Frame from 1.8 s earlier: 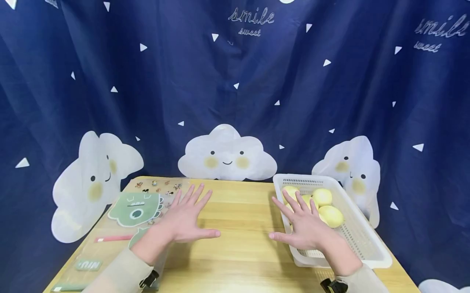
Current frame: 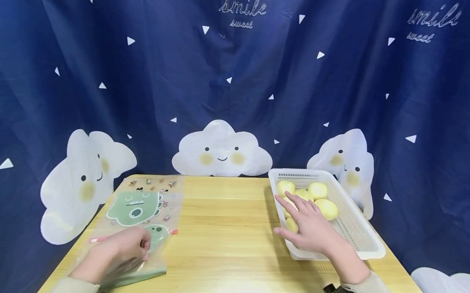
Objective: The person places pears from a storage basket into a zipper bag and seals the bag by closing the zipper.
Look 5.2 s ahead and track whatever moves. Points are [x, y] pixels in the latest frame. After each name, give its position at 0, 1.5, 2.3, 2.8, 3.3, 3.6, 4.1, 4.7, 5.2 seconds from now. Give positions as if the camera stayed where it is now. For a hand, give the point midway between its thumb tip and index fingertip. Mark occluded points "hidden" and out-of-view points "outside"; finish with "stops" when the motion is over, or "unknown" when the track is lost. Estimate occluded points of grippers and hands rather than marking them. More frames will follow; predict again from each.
clear zipper bag with green dinosaur print: hidden [224, 214] [224, 203] [229, 199] [229, 202] [230, 202] [230, 204] stops
yellow pear: [292, 225] [292, 225] [292, 225] [292, 225] [292, 225] [292, 225] [292, 225] [295, 231] [296, 234]
right hand: [275, 213] [249, 197] [257, 179] [272, 180] [267, 177] [278, 175] [291, 208] [295, 236] [294, 237]

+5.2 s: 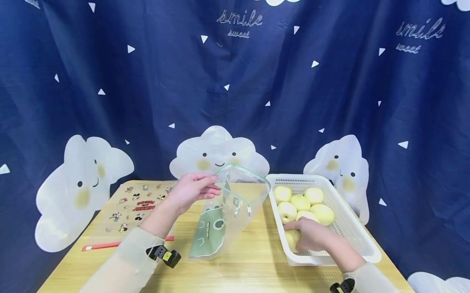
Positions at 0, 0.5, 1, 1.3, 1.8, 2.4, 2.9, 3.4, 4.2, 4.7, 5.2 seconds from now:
clear zipper bag with green dinosaur print: [225, 210] [226, 210] [226, 209] [224, 209] [226, 213] [221, 213] [229, 200] [218, 201] [214, 200] stops
yellow pear: [293, 238] [296, 219] [288, 182] [275, 170] [251, 174] [245, 183] [220, 223] [206, 221] stops
left hand: [216, 180] [216, 180] [217, 179] [218, 178] [221, 176] [225, 174] [222, 162] [212, 163] [203, 163] stops
right hand: [292, 242] [293, 220] [287, 181] [274, 167] [250, 172] [243, 182] [257, 171] [292, 182] [296, 196] [296, 202] [299, 195]

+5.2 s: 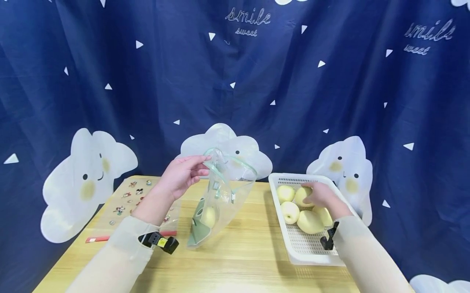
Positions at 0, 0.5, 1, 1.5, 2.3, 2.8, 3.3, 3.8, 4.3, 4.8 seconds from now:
yellow pear: [303, 197] [309, 180] [292, 165] [258, 159] [235, 175] [223, 222] stops
right hand: [303, 194] [308, 178] [292, 164] [257, 159] [231, 176] [239, 170] [271, 168] [287, 179] [285, 201] [288, 210]

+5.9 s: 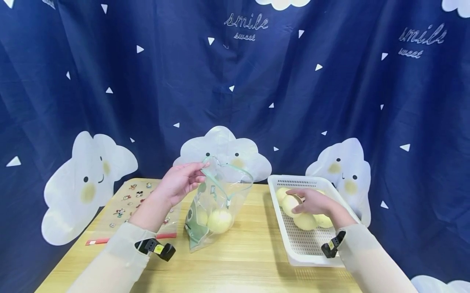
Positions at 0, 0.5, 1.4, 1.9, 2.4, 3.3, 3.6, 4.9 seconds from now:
yellow pear: [291, 205] [295, 188] [260, 170] [235, 173] [226, 199] [227, 206] stops
yellow pear: [283, 195] [283, 195] [283, 195] [283, 195] [283, 195] [283, 195] [283, 195] [283, 205]
right hand: [289, 204] [292, 186] [258, 169] [232, 173] [231, 178] [288, 183] [286, 190] [283, 205]

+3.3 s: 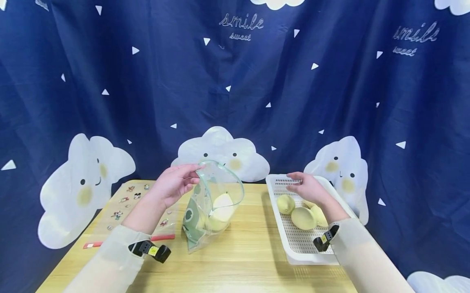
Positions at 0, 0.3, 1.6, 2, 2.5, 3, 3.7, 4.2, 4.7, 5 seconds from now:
yellow pear: [286, 204] [286, 204] [279, 204] [282, 191] [287, 169] [259, 165] [223, 180] [207, 201] [212, 201] [213, 201]
right hand: [286, 182] [284, 189] [281, 204] [286, 191] [291, 170] [267, 169] [228, 184] [227, 185] [225, 216] [207, 227]

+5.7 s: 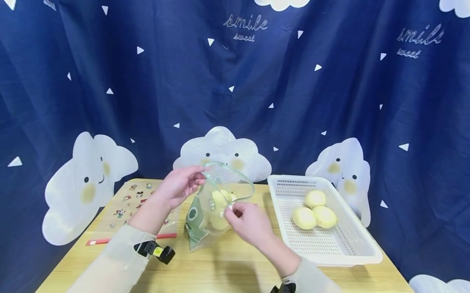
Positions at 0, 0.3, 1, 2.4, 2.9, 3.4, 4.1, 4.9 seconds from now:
clear zipper bag with green dinosaur print: [214, 204] [220, 204] [234, 205] [237, 200] [238, 207] stops
left hand: [203, 170] [208, 171] [211, 174] [195, 159] [201, 178] [203, 175] [203, 178] [198, 179]
right hand: [227, 216] [248, 200] [260, 176] [281, 170] [283, 178] [282, 184] [283, 186] [286, 183]

